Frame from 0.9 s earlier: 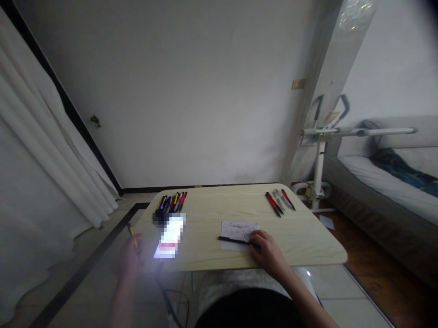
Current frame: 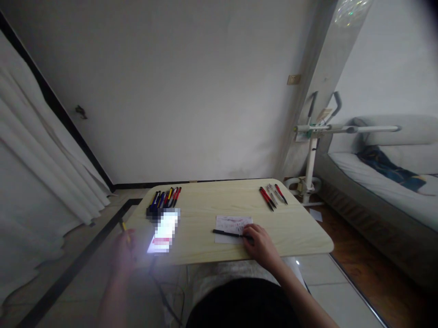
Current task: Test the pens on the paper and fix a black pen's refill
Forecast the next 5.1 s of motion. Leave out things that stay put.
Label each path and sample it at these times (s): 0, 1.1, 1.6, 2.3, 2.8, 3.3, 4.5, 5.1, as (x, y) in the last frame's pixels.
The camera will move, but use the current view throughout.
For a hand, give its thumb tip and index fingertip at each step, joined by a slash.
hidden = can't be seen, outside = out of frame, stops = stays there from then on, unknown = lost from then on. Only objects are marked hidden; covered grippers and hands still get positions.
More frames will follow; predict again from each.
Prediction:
yellow and black pen: (126, 232) (122, 234) (123, 235) (125, 235) (128, 230) (141, 223) (166, 222) (170, 223)

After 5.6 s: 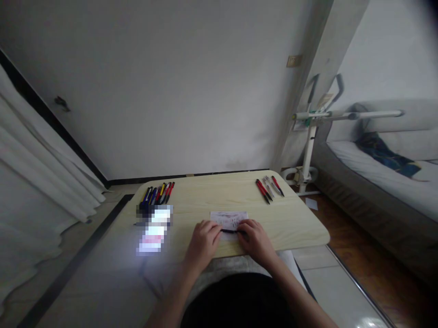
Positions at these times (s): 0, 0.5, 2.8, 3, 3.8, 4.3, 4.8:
black pen grip section: (222, 231) hidden hidden hidden (237, 224) (241, 224) (250, 223)
left hand: (220, 233)/(224, 227) (230, 232)/(234, 229) unknown
right hand: (241, 234)/(237, 230) (241, 233)/(237, 229) (244, 227)/(244, 232) (245, 227)/(245, 232) (236, 229)/(235, 232) (245, 226)/(245, 231) (254, 222)/(250, 226)

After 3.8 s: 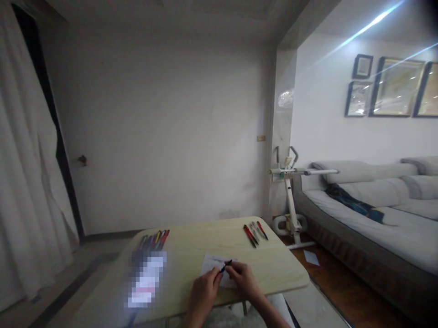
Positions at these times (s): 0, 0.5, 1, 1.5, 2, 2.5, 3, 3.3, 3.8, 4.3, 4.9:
black pen: (222, 271) (224, 270) (219, 273) stops
black pen grip section: (228, 263) (231, 263) (238, 261) (242, 254) (238, 259) (229, 265) stops
right hand: (227, 268)/(226, 273) (234, 263)/(235, 271) (241, 258)/(239, 265) (242, 257)/(240, 254) (239, 262)/(238, 257) (234, 274)/(235, 267) (236, 268)/(234, 264) (235, 266)/(233, 261) (232, 270)/(232, 264) stops

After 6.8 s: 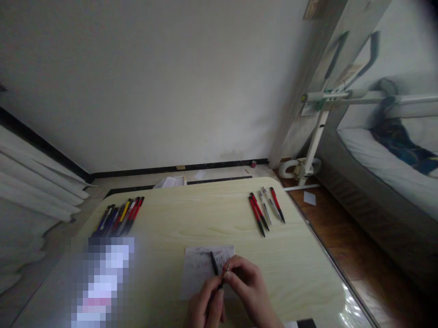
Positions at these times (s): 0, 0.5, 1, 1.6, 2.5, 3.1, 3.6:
black pen: (219, 289) (226, 293) (202, 285) (178, 278) (186, 272) (178, 280) (172, 289)
right hand: (226, 275)/(226, 272) (233, 283)/(233, 283) (218, 262)/(220, 267) (230, 262)/(231, 263) (249, 286)/(243, 272) (250, 299)/(249, 275) outside/(250, 299)

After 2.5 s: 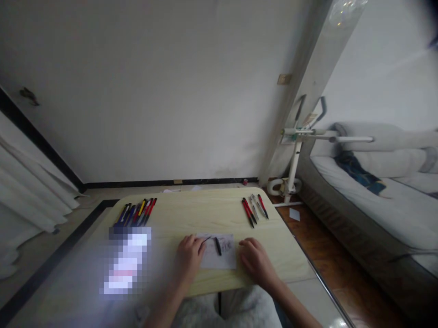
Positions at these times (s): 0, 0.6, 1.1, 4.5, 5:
black pen: (199, 246) (193, 254) (190, 258) stops
left hand: (204, 246)/(206, 243) (189, 261)/(188, 253) (189, 272)/(183, 261) unknown
right hand: (244, 255)/(240, 247) (245, 265)/(244, 250) (244, 293)/(245, 266) (295, 277)/(308, 262) unknown

